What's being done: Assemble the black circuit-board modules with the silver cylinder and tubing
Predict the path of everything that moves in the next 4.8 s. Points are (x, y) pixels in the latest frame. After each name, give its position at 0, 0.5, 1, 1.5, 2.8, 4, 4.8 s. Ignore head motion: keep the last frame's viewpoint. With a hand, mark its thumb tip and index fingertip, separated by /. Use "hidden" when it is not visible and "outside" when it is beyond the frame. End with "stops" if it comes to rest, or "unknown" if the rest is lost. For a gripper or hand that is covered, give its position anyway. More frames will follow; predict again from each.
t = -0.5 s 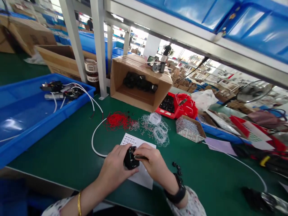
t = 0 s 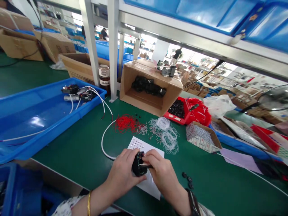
black circuit-board module with silver cylinder and white cable: (139, 164) (136, 166) (137, 166) (132, 163) (128, 157) (139, 158) (138, 160)
metal tweezers with black grip: (147, 166) (148, 157) (149, 162) (138, 111) (164, 145) (173, 156) (151, 151)
left hand: (141, 176)/(141, 153) (140, 183)/(138, 156) (142, 185)/(140, 157) (134, 177)/(135, 153) (129, 164)/(130, 146) (141, 170)/(142, 148) (141, 176)/(142, 149)
right hand: (149, 162)/(143, 164) (141, 161)/(141, 162) (141, 162)/(142, 165) (135, 116)/(135, 118) (159, 149)/(159, 149) (165, 155)/(168, 161) (147, 152)/(148, 155)

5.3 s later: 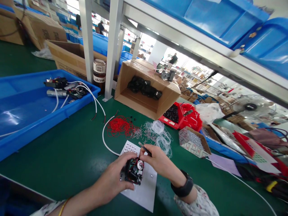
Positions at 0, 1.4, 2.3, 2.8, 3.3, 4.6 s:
black circuit-board module with silver cylinder and white cable: (133, 170) (133, 170) (139, 165) (138, 171) (133, 170) (129, 156)
metal tweezers with black grip: (146, 149) (142, 151) (148, 158) (149, 165) (151, 172) (143, 188)
white sheet of small round stickers: (141, 179) (141, 179) (141, 179) (141, 179) (141, 179) (135, 173)
right hand: (143, 159)/(144, 160) (136, 155)/(139, 158) (144, 168)/(143, 167) unknown

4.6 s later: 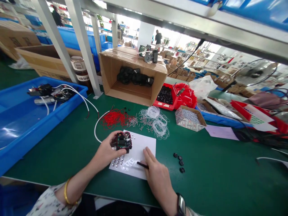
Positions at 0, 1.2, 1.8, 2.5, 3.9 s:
black circuit-board module with silver cylinder and white cable: (122, 142) (117, 156) (117, 156) (127, 140) (128, 143)
metal tweezers with black grip: (142, 165) (152, 144) (152, 144) (158, 144) (152, 146)
white sheet of small round stickers: (134, 155) (141, 157) stops
left hand: (126, 150)/(123, 134) (121, 155)/(127, 142) (121, 155)/(127, 142) (131, 152)/(128, 131) (132, 154)/(130, 135)
right hand: (145, 164)/(142, 151) (144, 140)/(144, 143) (144, 140)/(144, 143) (153, 140)/(154, 141) (144, 143)/(144, 144)

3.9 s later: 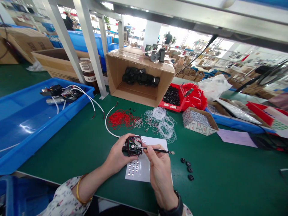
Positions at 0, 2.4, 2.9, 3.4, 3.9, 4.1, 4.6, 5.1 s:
black circuit-board module with silver cylinder and white cable: (133, 146) hidden hidden hidden (133, 135) (142, 143) (147, 148) (136, 146)
metal tweezers with black grip: (158, 151) hidden hidden hidden hidden (165, 174) stops
black plastic module cover: hidden hidden (142, 89) (153, 111) (156, 162) (166, 150) (154, 144) (144, 145)

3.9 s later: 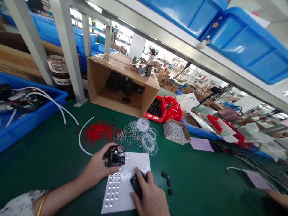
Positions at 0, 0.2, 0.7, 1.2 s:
black circuit-board module with silver cylinder and white cable: (115, 156) (125, 165) (130, 169) (118, 170)
black plastic module cover: (139, 183) (150, 169) (139, 166) (127, 168)
left hand: (120, 166)/(118, 146) (127, 177)/(125, 155) (133, 177)/(131, 158) (123, 177)/(123, 156)
right hand: (139, 193)/(138, 169) (150, 161)/(141, 160) (139, 161)/(135, 157) (128, 171)/(126, 165)

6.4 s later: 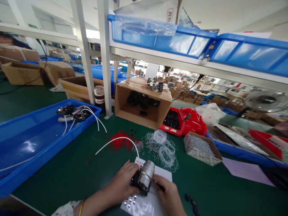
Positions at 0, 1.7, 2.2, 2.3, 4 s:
black circuit-board module with silver cylinder and white cable: (144, 178) (147, 169) stops
metal tweezers with black grip: (159, 186) (164, 138) (161, 160) (160, 159) (162, 211)
left hand: (140, 194)/(142, 174) (144, 153)/(145, 151) (155, 140)/(157, 145) (154, 138)/(155, 143) (133, 166)/(131, 163)
right hand: (157, 186)/(149, 182) (159, 141)/(158, 143) (157, 142)/(156, 143) (155, 145)/(155, 145) (155, 199)/(155, 185)

